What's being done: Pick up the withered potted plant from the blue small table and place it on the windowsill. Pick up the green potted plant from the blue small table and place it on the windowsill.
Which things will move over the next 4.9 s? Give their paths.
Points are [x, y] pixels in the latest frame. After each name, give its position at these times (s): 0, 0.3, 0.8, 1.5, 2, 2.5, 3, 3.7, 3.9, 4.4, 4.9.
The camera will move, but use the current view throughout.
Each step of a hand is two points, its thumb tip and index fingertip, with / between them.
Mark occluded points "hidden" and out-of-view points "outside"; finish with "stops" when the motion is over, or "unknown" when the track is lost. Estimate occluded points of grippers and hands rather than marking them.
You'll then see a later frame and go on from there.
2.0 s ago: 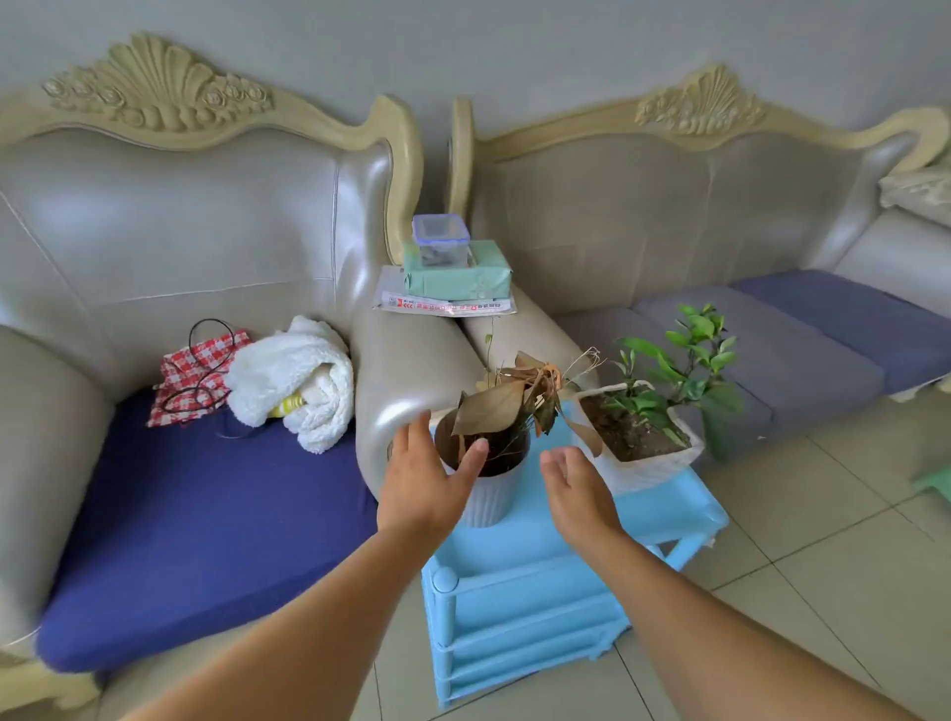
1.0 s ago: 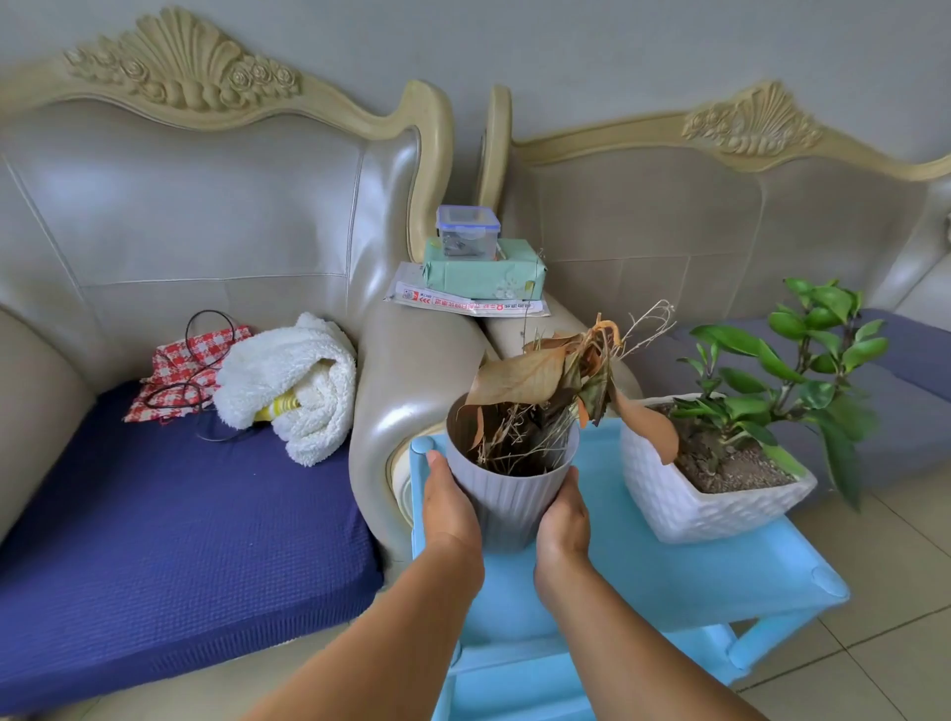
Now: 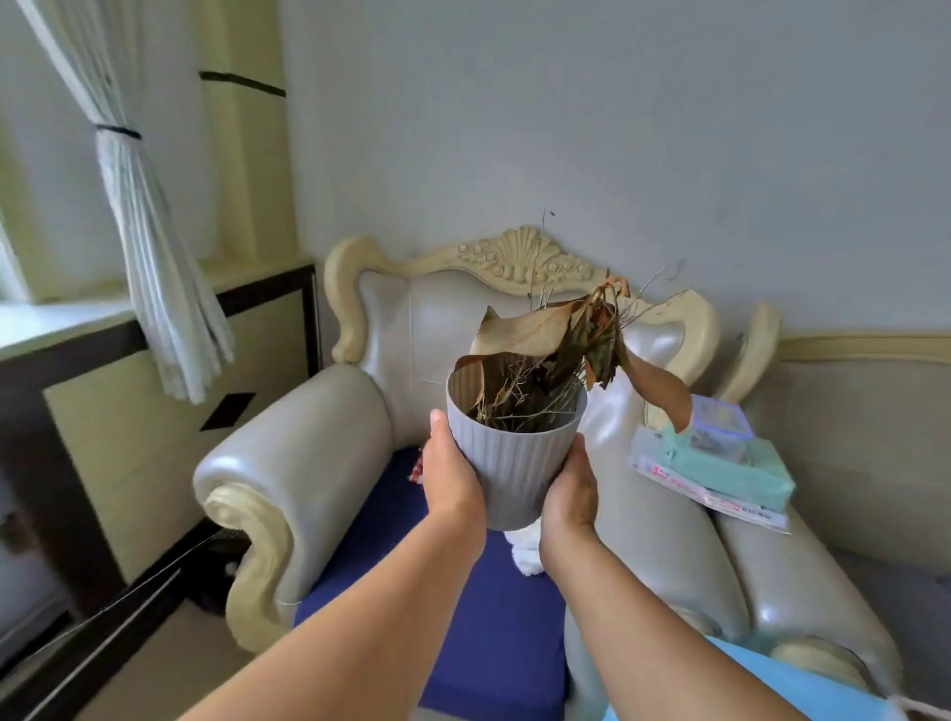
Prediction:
withered plant in round ribbed pot: [516, 425] [278, 371] outside outside outside outside outside outside outside stops
left hand: [441, 408]/[472, 421] [174, 362]/[242, 374] outside outside outside outside outside outside outside outside outside
right hand: [567, 432]/[539, 435] [346, 379]/[312, 387] outside outside outside outside outside outside outside outside outside

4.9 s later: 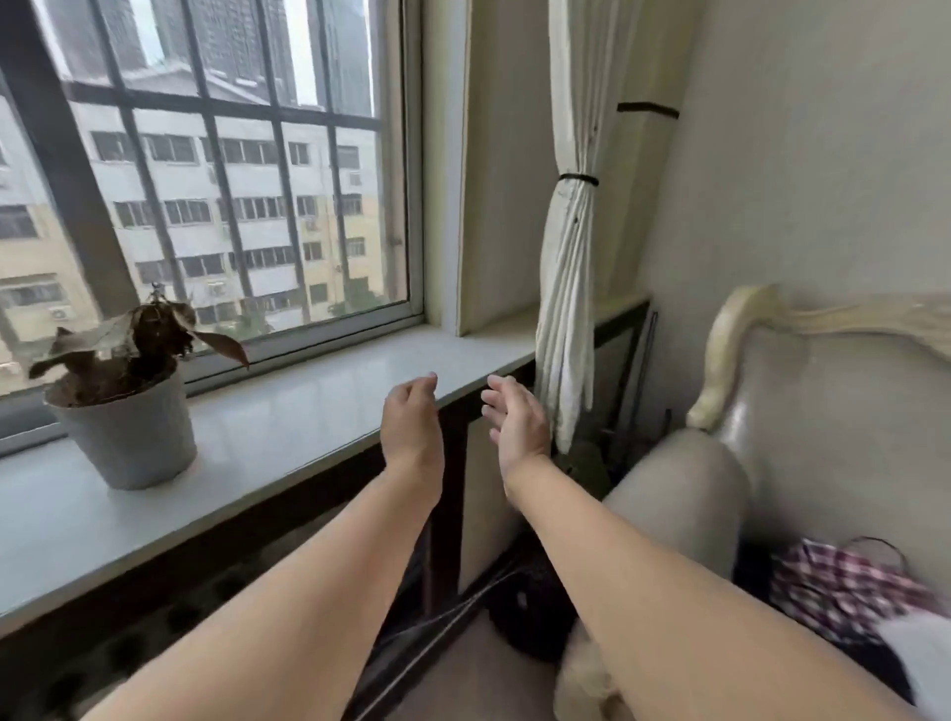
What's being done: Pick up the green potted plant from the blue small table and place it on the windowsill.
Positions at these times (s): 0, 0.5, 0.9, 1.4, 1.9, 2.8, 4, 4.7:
left hand: [430, 374]/[438, 380] [836, 452]/[840, 462] outside unknown
right hand: [503, 383]/[483, 382] [930, 488]/[874, 477] outside unknown

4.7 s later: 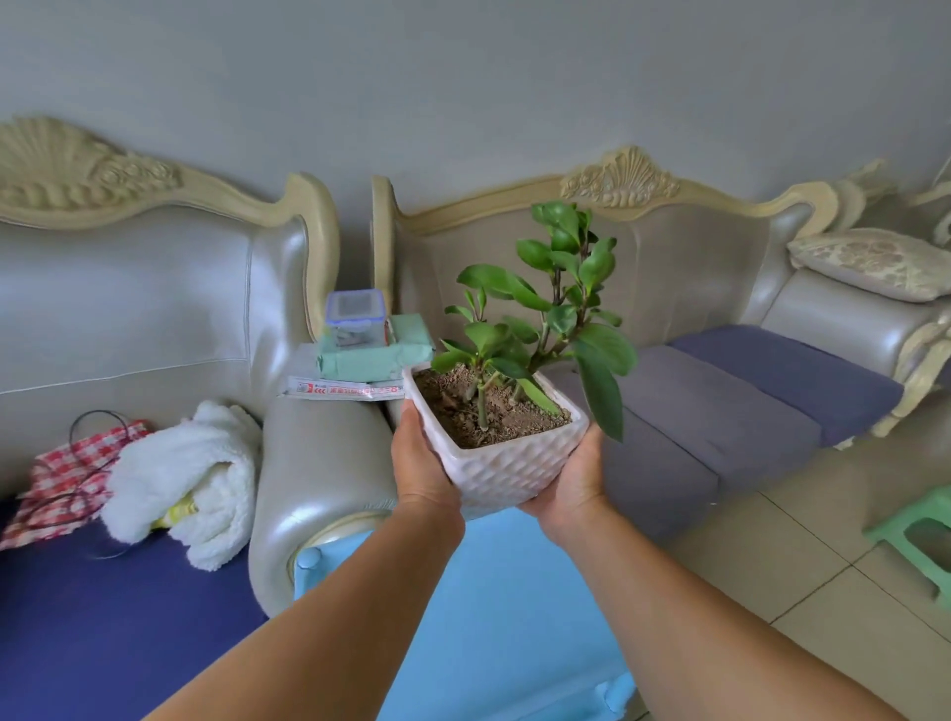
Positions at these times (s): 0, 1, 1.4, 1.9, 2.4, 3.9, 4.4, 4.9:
green plant in square white pot: [501, 404] outside outside hidden hidden hidden hidden hidden
left hand: [419, 396]/[450, 397] outside unknown
right hand: [587, 404]/[525, 416] outside outside unknown

